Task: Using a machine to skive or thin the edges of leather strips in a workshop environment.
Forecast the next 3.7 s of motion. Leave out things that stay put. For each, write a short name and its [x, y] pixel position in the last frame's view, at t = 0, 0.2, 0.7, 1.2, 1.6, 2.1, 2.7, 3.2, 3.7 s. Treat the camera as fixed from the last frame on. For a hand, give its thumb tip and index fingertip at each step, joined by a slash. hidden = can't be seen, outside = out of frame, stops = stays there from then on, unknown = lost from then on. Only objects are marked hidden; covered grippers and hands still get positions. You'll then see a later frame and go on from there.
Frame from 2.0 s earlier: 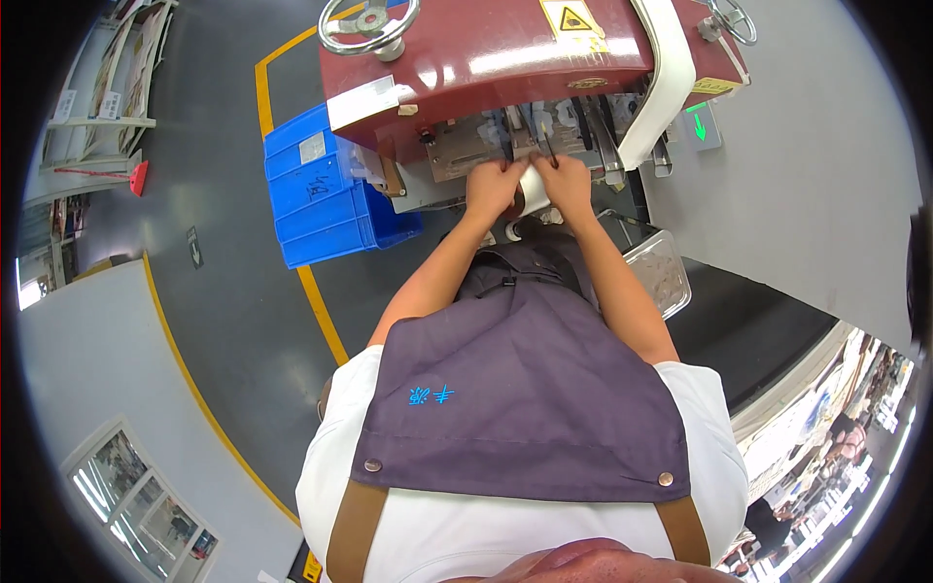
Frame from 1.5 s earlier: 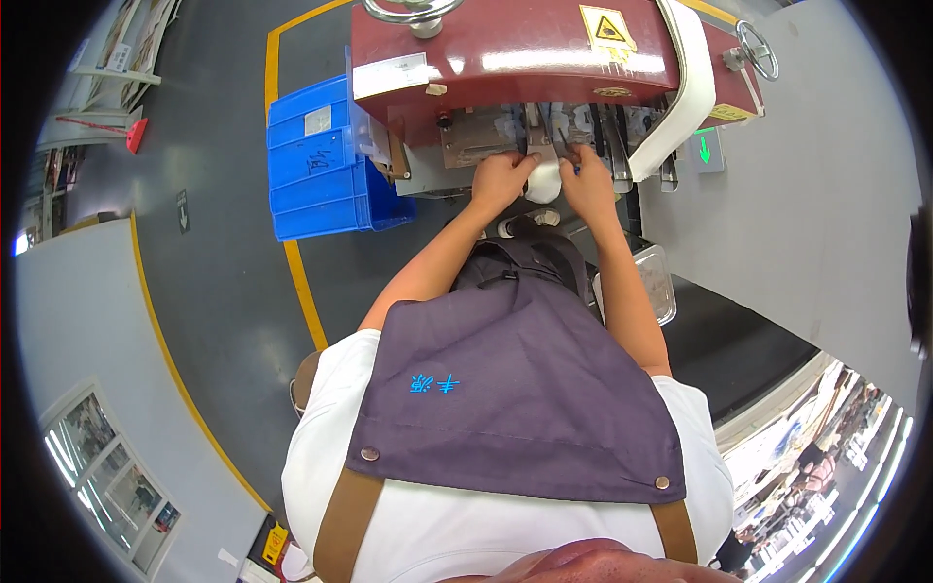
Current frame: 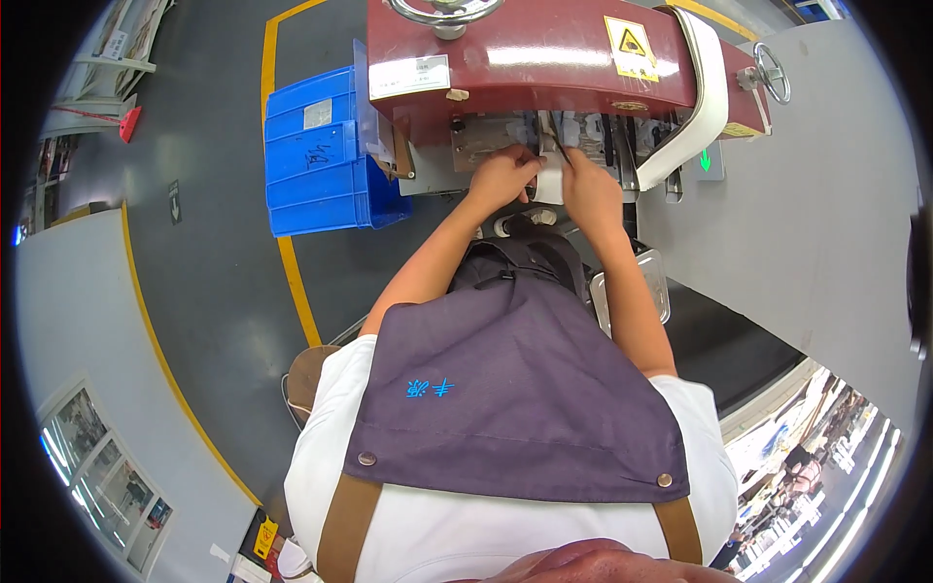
small brush with blue handle: [558, 146] [624, 164] [711, 154] [710, 150] [719, 157] [803, 59] [763, 190] [705, 190] [635, 163]
white leather strip: [550, 181] [549, 185] [552, 199] [552, 199] hidden hidden hidden hidden hidden
bunch of white leather strips: hidden hidden hidden [689, 108] [694, 110] [753, 83] [680, 118] [629, 162] [581, 180]
left hand: [543, 163]/[533, 169] [540, 165]/[531, 169] [640, 149]/[638, 120] [658, 138]/[650, 131] [673, 141]/[663, 137] [677, 130]/[691, 107] outside [635, 194]/[646, 183] [584, 198]/[600, 212]
right hand: [568, 170]/[571, 161] [636, 177]/[637, 173] [686, 148]/[694, 149] [679, 146]/[685, 144] [689, 155]/[698, 155] [777, 47]/[763, 32] [724, 210]/[713, 181] [667, 191]/[678, 158] [602, 196]/[606, 184]

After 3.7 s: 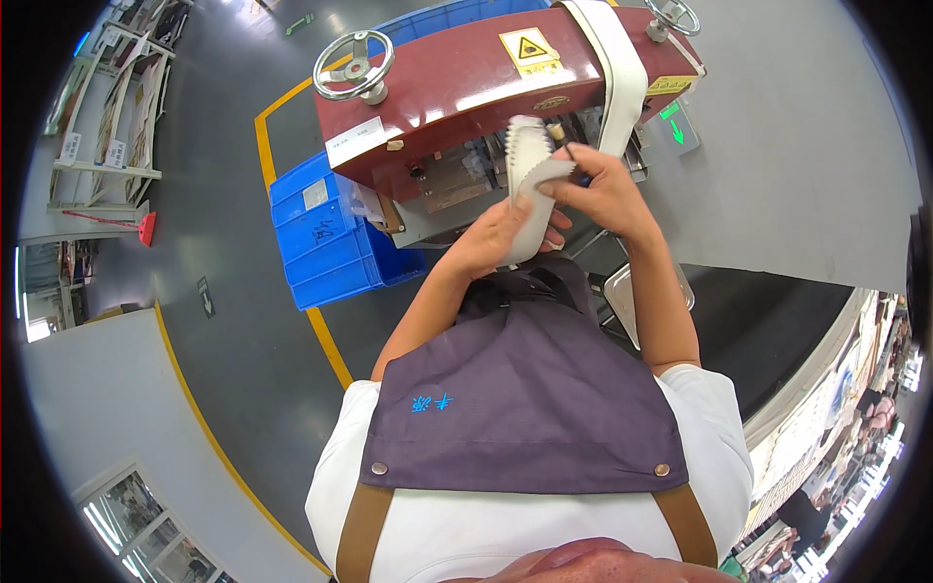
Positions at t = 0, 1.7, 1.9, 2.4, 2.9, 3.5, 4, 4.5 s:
small brush with blue handle: [567, 149] [531, 173] [523, 162] [522, 171] [519, 166] [523, 171] [561, 181] [515, 155]
bunch of white leather strips: [526, 182] [479, 184] [490, 186] [481, 181] [478, 178] [476, 176] [466, 190] [486, 204]
white leather strip: [548, 175] [519, 210] [517, 204] [514, 210] [512, 208] [515, 211] [514, 195] [514, 195]
left hand: [529, 196]/[557, 206] [501, 192]/[502, 197] [508, 206]/[503, 211] [505, 194]/[503, 204] [505, 191]/[501, 195] [502, 184]/[497, 186] [479, 197]/[487, 204] [504, 223]/[515, 224]
right hand: [546, 189]/[548, 178] [519, 185]/[525, 199] [510, 175]/[527, 186] [513, 179]/[528, 194] [508, 173]/[525, 189] [513, 179]/[525, 197] [545, 191]/[548, 194] [499, 187]/[495, 168]

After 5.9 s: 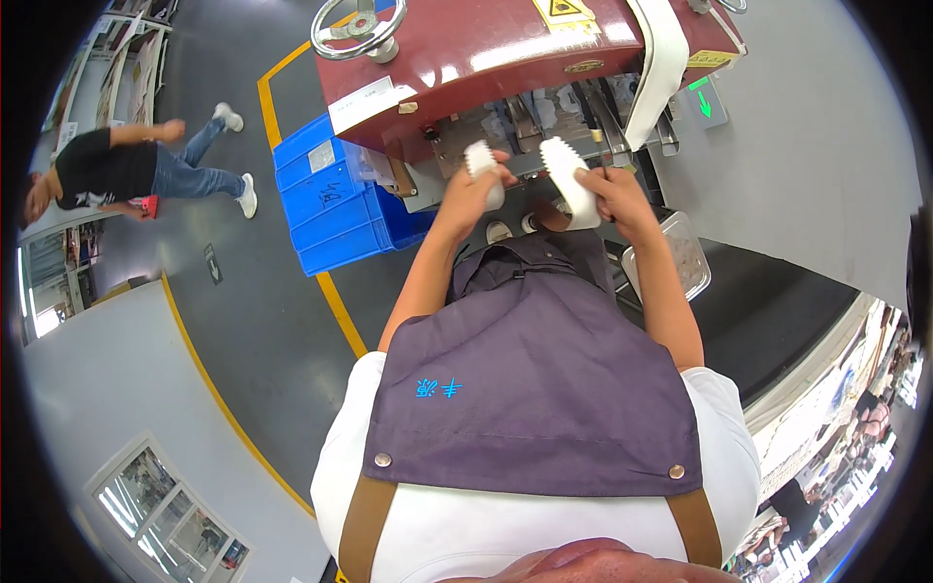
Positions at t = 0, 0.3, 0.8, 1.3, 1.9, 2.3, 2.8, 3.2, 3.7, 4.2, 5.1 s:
small brush with blue handle: hidden [567, 146] [566, 145] [554, 133] [527, 127] [527, 141] [540, 134] [543, 138] [517, 134] [527, 122] hidden
bunch of white leather strips: [483, 166] [511, 164] [510, 162] [514, 150] [489, 142] [489, 153] [501, 148] [495, 149] [495, 149] [493, 148] [486, 155]
white leather strip: [570, 182] [552, 184] [554, 185] [550, 175] [529, 183] [528, 190] [535, 180] [531, 180] [520, 175] hidden hidden
left hand: [497, 171]/[504, 161] [532, 158]/[533, 168] [528, 156]/[531, 167] [535, 151]/[533, 157] [509, 148]/[504, 150] [509, 157]/[503, 162] [522, 149]/[517, 161] [517, 149]/[515, 156] [519, 152]/[515, 150] [515, 152]/[501, 139] [502, 159]/[498, 169]
right hand: [578, 174]/[586, 192] [552, 163]/[557, 181] [554, 161]/[557, 178] [545, 149]/[550, 164] [522, 143]/[530, 148] [519, 155]/[526, 156] [530, 147]/[541, 157] [540, 156]/[547, 160] [531, 154]/[532, 144] [522, 156]/[528, 144] [524, 179]/[536, 142]

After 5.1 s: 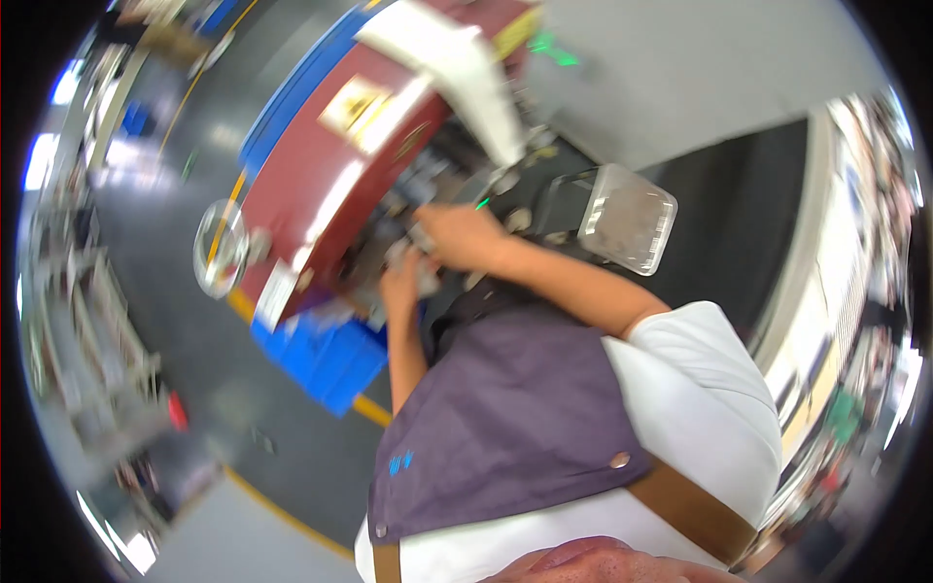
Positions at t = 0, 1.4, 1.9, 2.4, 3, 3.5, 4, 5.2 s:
small brush with blue handle: hidden hidden [454, 226] [434, 215] [433, 209] [432, 204] [437, 203] [448, 199]
bunch of white leather strips: [399, 254] [464, 241] [457, 254] [446, 248] [449, 252] [445, 242] stops
left hand: [413, 249]/[418, 256] [440, 227]/[444, 227] [424, 236]/[435, 247] [417, 235]/[427, 246] [424, 233]/[430, 250] [422, 226]/[425, 240] [424, 227]/[426, 236] [423, 221]/[422, 233]
right hand: [437, 257]/[426, 220] [477, 250]/[483, 242] [461, 250]/[474, 248] [438, 233]/[449, 233] [433, 225]/[451, 226] [428, 215]/[451, 219] [430, 217]/[455, 219] [446, 217]/[465, 217]

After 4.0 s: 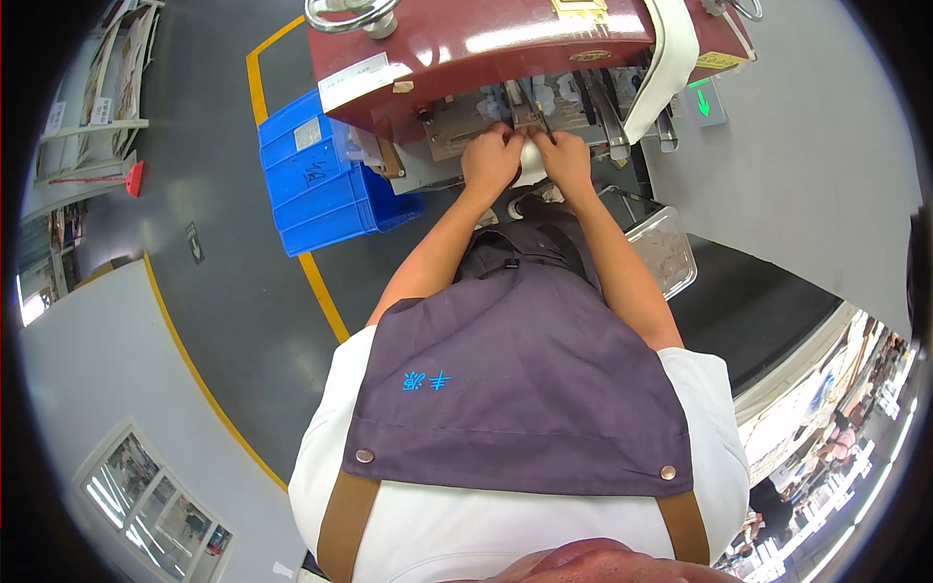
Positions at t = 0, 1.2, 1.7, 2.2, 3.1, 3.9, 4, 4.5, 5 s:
small brush with blue handle: [544, 125] [555, 130] [691, 126] [706, 82] [865, 135] [626, 104] [608, 94] [567, 149] [693, 190]
bunch of white leather strips: [531, 162] [534, 160] [531, 149] [544, 184] hidden hidden hidden hidden hidden
bunch of white leather strips: hidden hidden hidden [665, 80] [835, 74] [562, 143] [555, 146] [520, 144] [415, 163]
white leather strip: hidden hidden hidden hidden hidden hidden hidden [545, 149] [669, 215]
left hand: [521, 134]/[512, 143] [525, 128]/[511, 138] [528, 171]/[516, 171] [578, 120]/[577, 115] [643, 69]/[666, 34] [577, 171]/[594, 157] [572, 174]/[589, 162] [518, 133]/[551, 141] [428, 170]/[443, 155]
right hand: [531, 131]/[545, 149] [544, 141]/[554, 155] [666, 118]/[671, 118] [674, 81]/[675, 81] [828, 116]/[818, 66] [589, 122]/[581, 91] [581, 123]/[575, 96] [540, 181]/[538, 169] [667, 224]/[660, 210]

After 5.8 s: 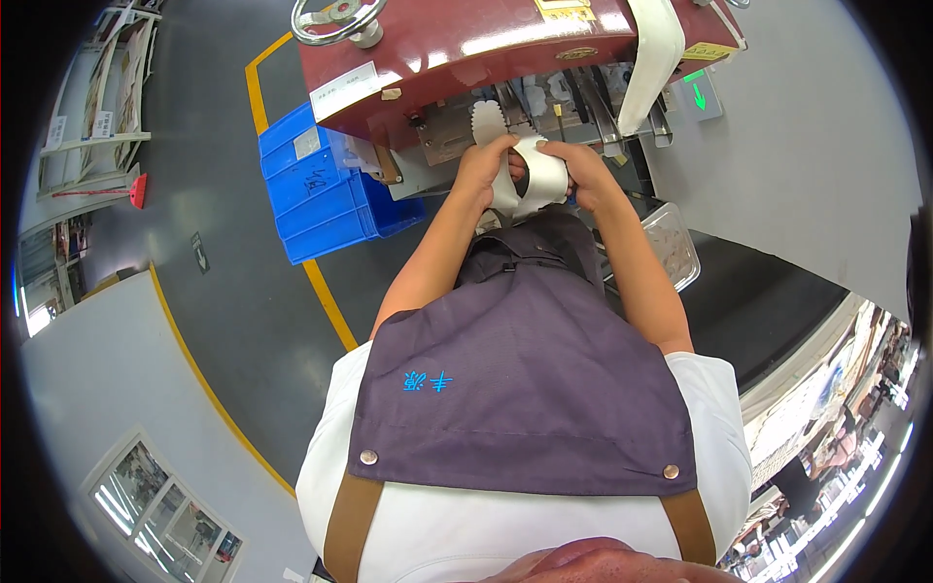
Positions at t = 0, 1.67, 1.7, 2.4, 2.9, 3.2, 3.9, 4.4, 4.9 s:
small brush with blue handle: hidden [544, 124] [546, 125] [537, 122] [544, 133] [520, 110] stops
white leather strip: [544, 175] [526, 160] [525, 160] [523, 159] [524, 149] [518, 149] [519, 159] [520, 167] [528, 172]
left hand: [515, 138]/[518, 149] [515, 144]/[512, 154] [514, 144]/[511, 155] [514, 137]/[510, 149] [506, 142]/[506, 145] [507, 145]/[508, 149] [511, 153]/[513, 161] [511, 157]/[514, 167] [517, 163]/[517, 174]
right hand: [543, 143]/[537, 156] [526, 133]/[535, 152] [526, 133]/[535, 152] [523, 130]/[534, 148] [541, 150]/[546, 136] [534, 131]/[533, 122] [522, 132]/[521, 125] stops

